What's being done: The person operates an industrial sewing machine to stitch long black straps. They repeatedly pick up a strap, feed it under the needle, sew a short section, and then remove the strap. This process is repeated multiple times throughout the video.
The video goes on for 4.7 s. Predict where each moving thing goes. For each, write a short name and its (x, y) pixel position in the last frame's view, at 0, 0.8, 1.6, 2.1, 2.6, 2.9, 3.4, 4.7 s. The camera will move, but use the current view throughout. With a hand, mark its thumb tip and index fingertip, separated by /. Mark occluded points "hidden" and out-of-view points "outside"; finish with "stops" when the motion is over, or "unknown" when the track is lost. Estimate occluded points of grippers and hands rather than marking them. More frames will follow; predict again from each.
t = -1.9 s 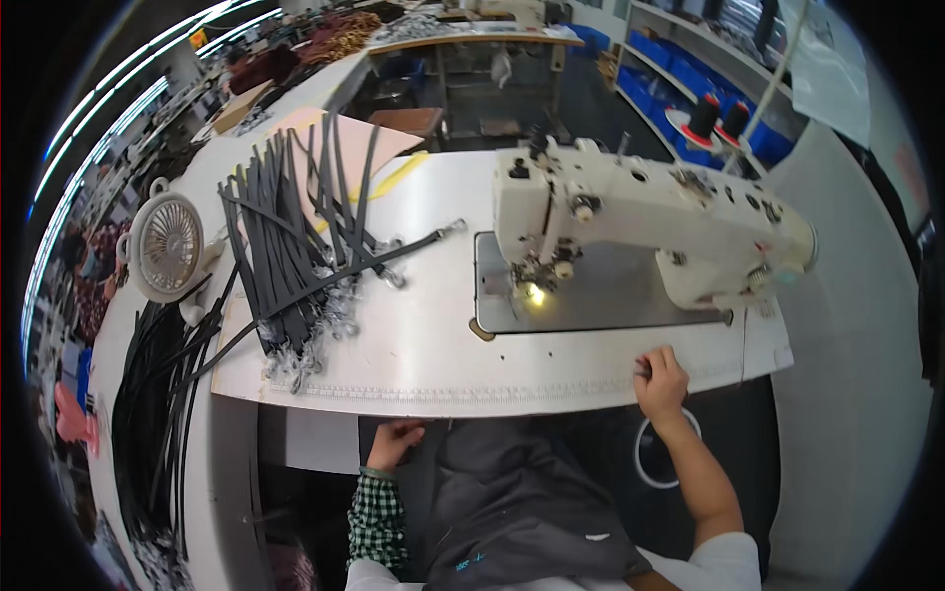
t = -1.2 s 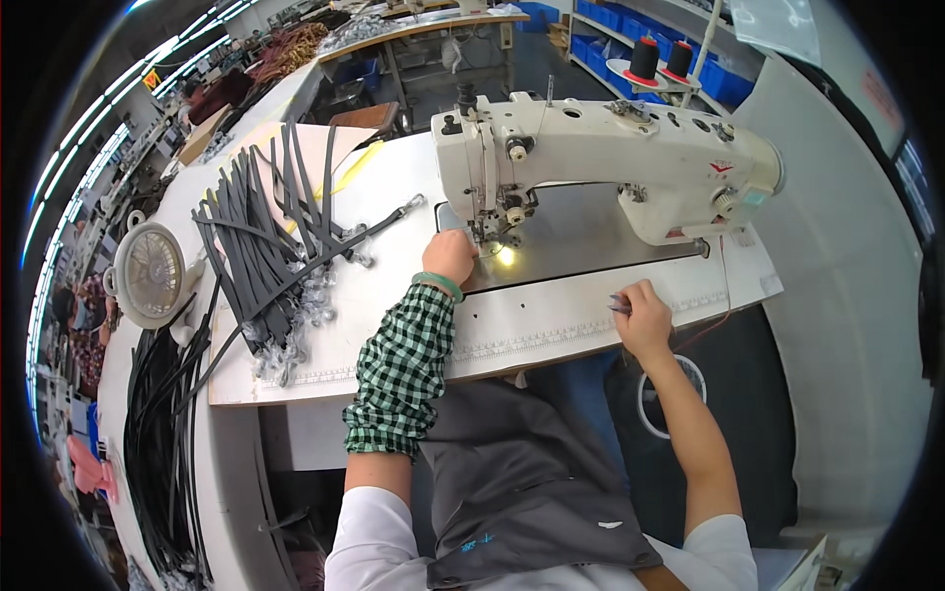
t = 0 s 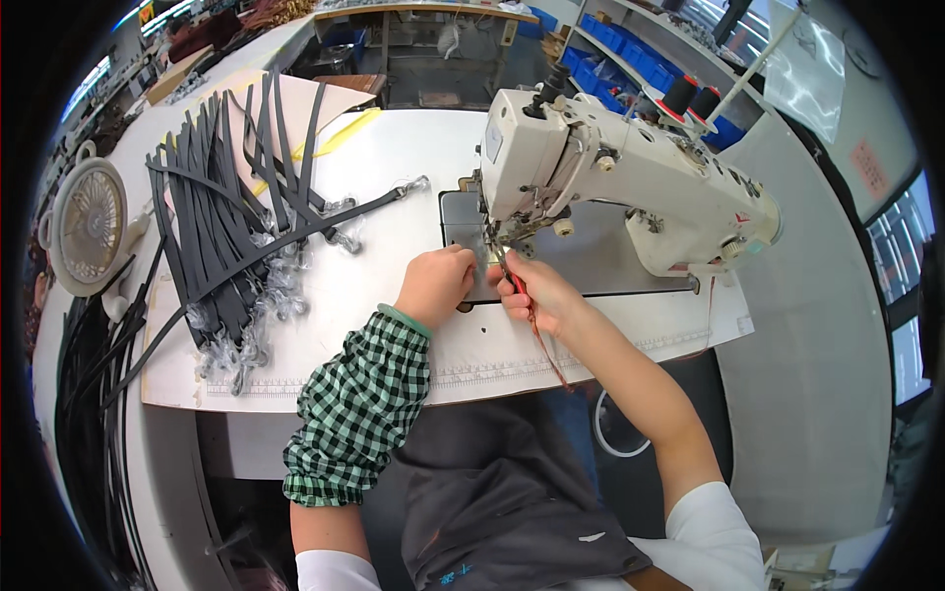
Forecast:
thread snips on a red cord: (511, 275) (508, 273) (682, 409) (664, 426) (658, 426) (665, 423) (662, 429) (558, 284)
left hand: (468, 271)/(468, 268) (463, 268)/(463, 265) (429, 261)/(431, 258) (419, 255)/(419, 254) (426, 257)/(427, 255) (419, 257)/(420, 256) (419, 256)/(422, 255) (464, 267)/(465, 265)
right hand: (509, 251)/(496, 276) (507, 258)/(499, 278) (680, 395)/(681, 373) (661, 412)/(663, 403) (660, 425)/(660, 421) (663, 413)/(656, 411) (647, 420)/(657, 413) (558, 293)/(570, 289)

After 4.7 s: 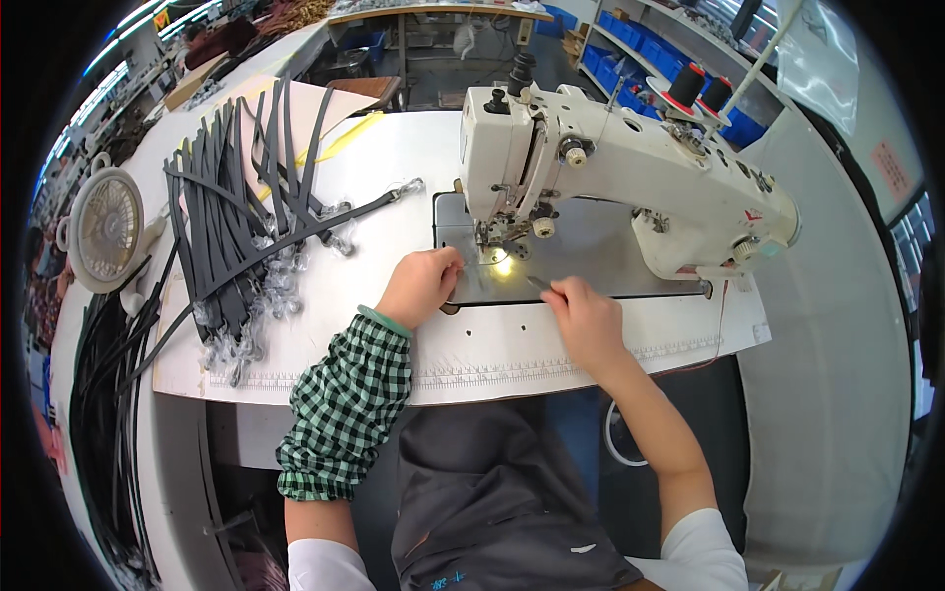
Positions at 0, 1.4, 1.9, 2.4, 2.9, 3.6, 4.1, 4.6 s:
long black strap with metal clasp: (229, 276) (229, 276) (229, 276) (229, 276) (223, 282) (332, 350) (450, 264) (473, 276)
thread snips on a red cord: (546, 287) (377, 463) (416, 530) (468, 571) (449, 442) (488, 427) (523, 412) (526, 430)
left hand: (453, 270)/(455, 267) (183, 268)/(190, 271) (175, 272)/(184, 270) (199, 274)/(198, 279) (173, 324)/(171, 297) (338, 402)/(354, 382) (503, 328)/(517, 287) (462, 302)/(454, 257)
right hand: (546, 296)/(559, 292) (342, 476)/(338, 461) (380, 563)/(397, 549) outside/(456, 584) (428, 471)/(436, 461) (431, 473)/(416, 461) (491, 416)/(466, 410) (502, 436)/(485, 430)

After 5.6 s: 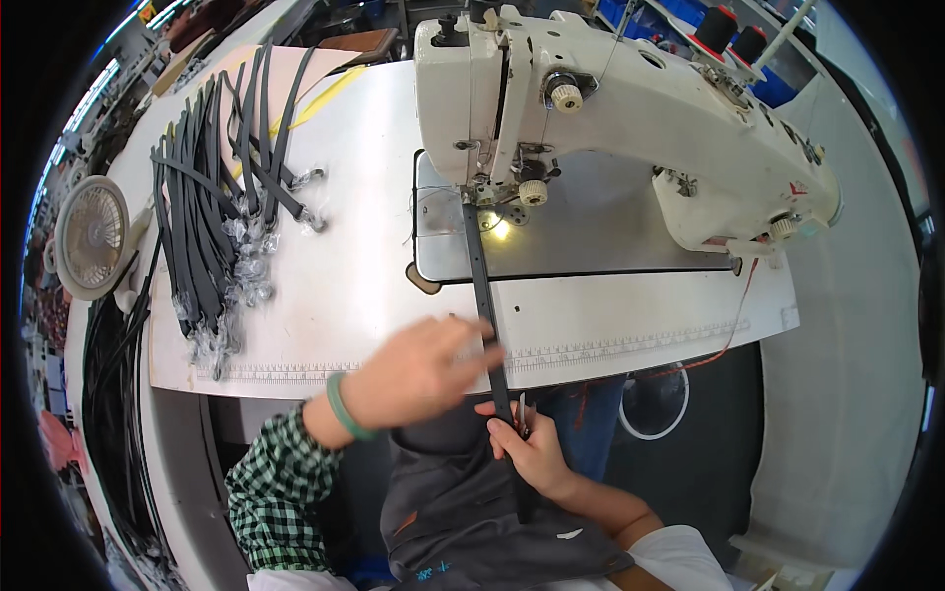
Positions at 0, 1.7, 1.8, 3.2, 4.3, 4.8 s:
long black strap with metal clasp: (475, 248) (484, 265) (483, 266) (478, 252) (474, 229) (470, 211)
thread snips on a red cord: (521, 418) (846, 227) (846, 227) (520, 365) (520, 358) (522, 342)
left hand: (465, 384)/(495, 345) (464, 275)/(482, 240) (463, 275)/(481, 241) (466, 276)/(466, 237) (462, 262)/(468, 245) (458, 242)/(465, 231)
right hand: (491, 421)/(478, 412) (841, 210)/(830, 216) (841, 211)/(830, 214) (507, 352)/(495, 342) (517, 340)/(509, 331) (507, 333)/(530, 328)

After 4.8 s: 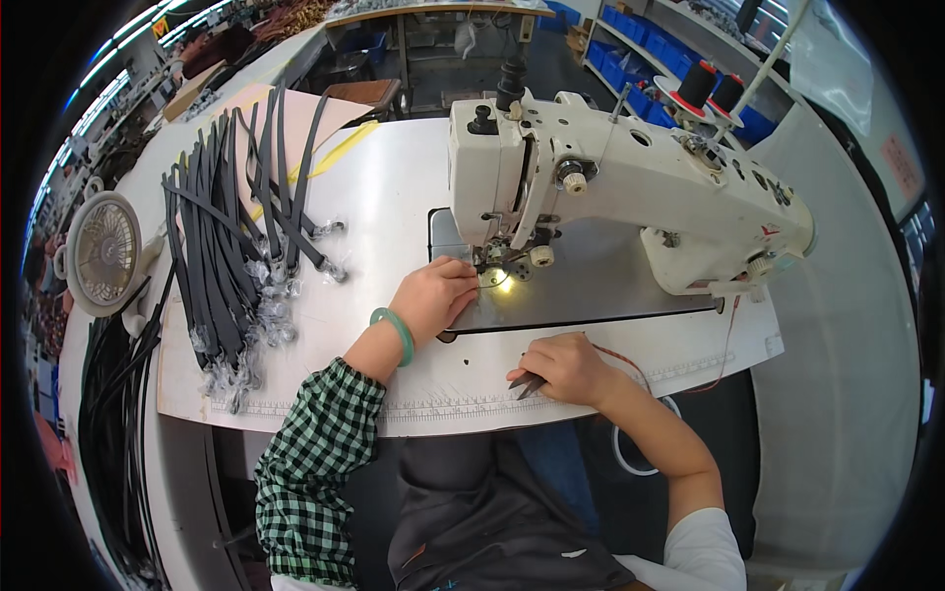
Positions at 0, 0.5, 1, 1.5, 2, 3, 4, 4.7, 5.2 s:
long black strap with metal clasp: (478, 266) (455, 223) (455, 213) (415, 171) (390, 177) (389, 182) (389, 224) (397, 240) (375, 460)
thread snips on a red cord: (529, 384) (565, 379) (687, 328) (755, 292) (793, 269) hidden hidden hidden hidden
left hand: (469, 295)/(475, 285) (463, 249)/(470, 244) (470, 246)/(479, 242) (459, 261)/(450, 259) (462, 273)/(458, 266) (464, 266)/(458, 257) (486, 321)/(480, 307) (491, 312)/(481, 300) (454, 486)/(460, 459)
right hand: (515, 376)/(535, 371) (559, 365)/(558, 359) (831, 210)/(833, 212) (815, 237)/(806, 244) (797, 255)/(784, 246) (813, 237)/(802, 241) (812, 234)/(802, 243) (782, 286)/(768, 282) (475, 467)/(476, 464)

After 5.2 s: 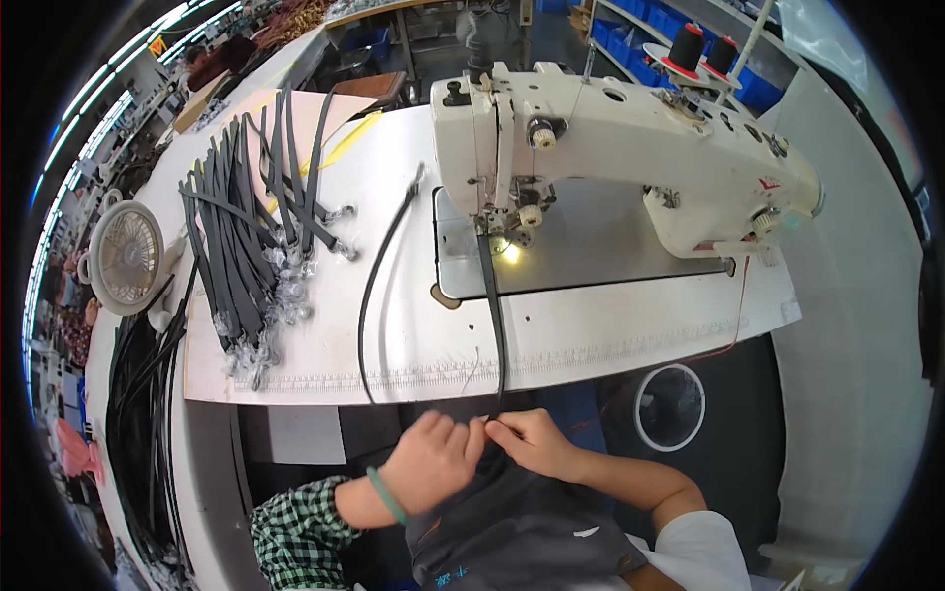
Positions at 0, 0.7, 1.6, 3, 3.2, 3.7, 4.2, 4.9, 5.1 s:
long black strap with metal clasp: (387, 428) (514, 416) (519, 386) (517, 385) (521, 383) (516, 368) (510, 345) (501, 319) (498, 312)
thread snips on a red cord: hidden (537, 453) (545, 447) (539, 461) (544, 454) (545, 466) (536, 425) (536, 464) (533, 440)
left hand: (464, 453)/(468, 426) (516, 384)/(519, 379) (494, 345)/(491, 336) (483, 328)/(496, 301) (489, 330)/(491, 295) (481, 298)/(481, 261) stops
right hand: (484, 434)/(486, 432) (514, 463)/(500, 469) (530, 463)/(509, 471) (526, 480)/(509, 487) (527, 472)/(511, 480) (530, 487)/(513, 493) (523, 440)/(507, 444) (521, 489)/(507, 491) (517, 465)/(503, 462)

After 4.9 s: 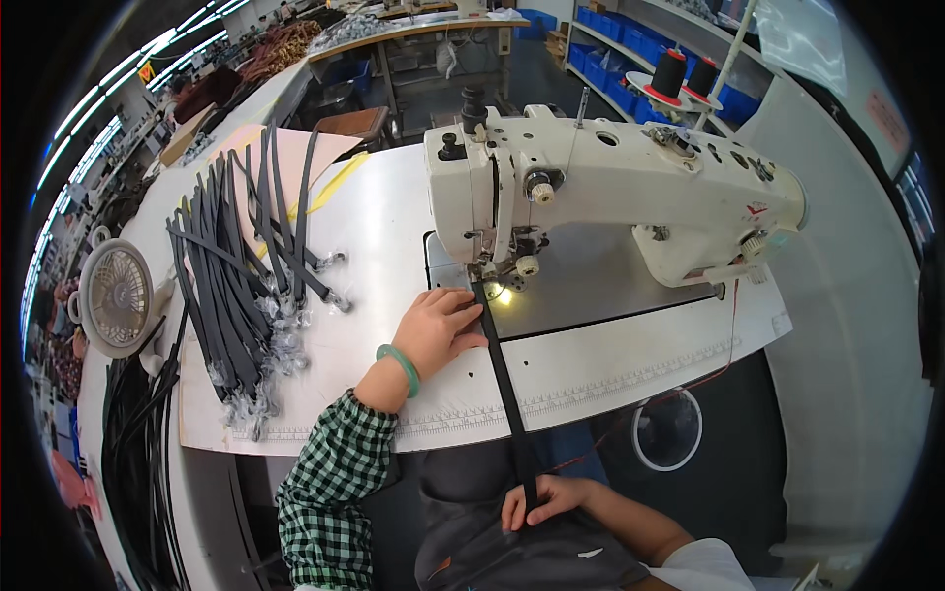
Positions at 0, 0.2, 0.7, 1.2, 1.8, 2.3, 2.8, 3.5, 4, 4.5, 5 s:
long black strap with metal clasp: (499, 362) (495, 355) (493, 351) (490, 343) (488, 330) (485, 317) (482, 302) (472, 289) (486, 286) (474, 290) (476, 287)
thread snips on a red cord: (542, 499) (538, 477) (541, 464) (539, 459) (544, 446) (534, 401) (525, 357) hidden hidden hidden hidden
left hand: (479, 343)/(477, 309) (479, 344)/(476, 310) (479, 345)/(478, 309) (478, 344)/(475, 311) (481, 344)/(479, 310) (481, 343)/(480, 310) (473, 335)/(483, 318) (472, 323)/(477, 303) (479, 318)/(490, 298) (470, 317)/(479, 299) (471, 315)/(480, 297)
right hand: (529, 524)/(515, 527) (523, 502)/(509, 499) (520, 488)/(505, 482) (519, 476)/(500, 471) (545, 428)/(527, 416) (531, 388)/(511, 379) (522, 343)/(502, 339) (784, 217)/(773, 203) (818, 217)/(808, 218) (803, 185)/(801, 197) (810, 185)/(809, 193)

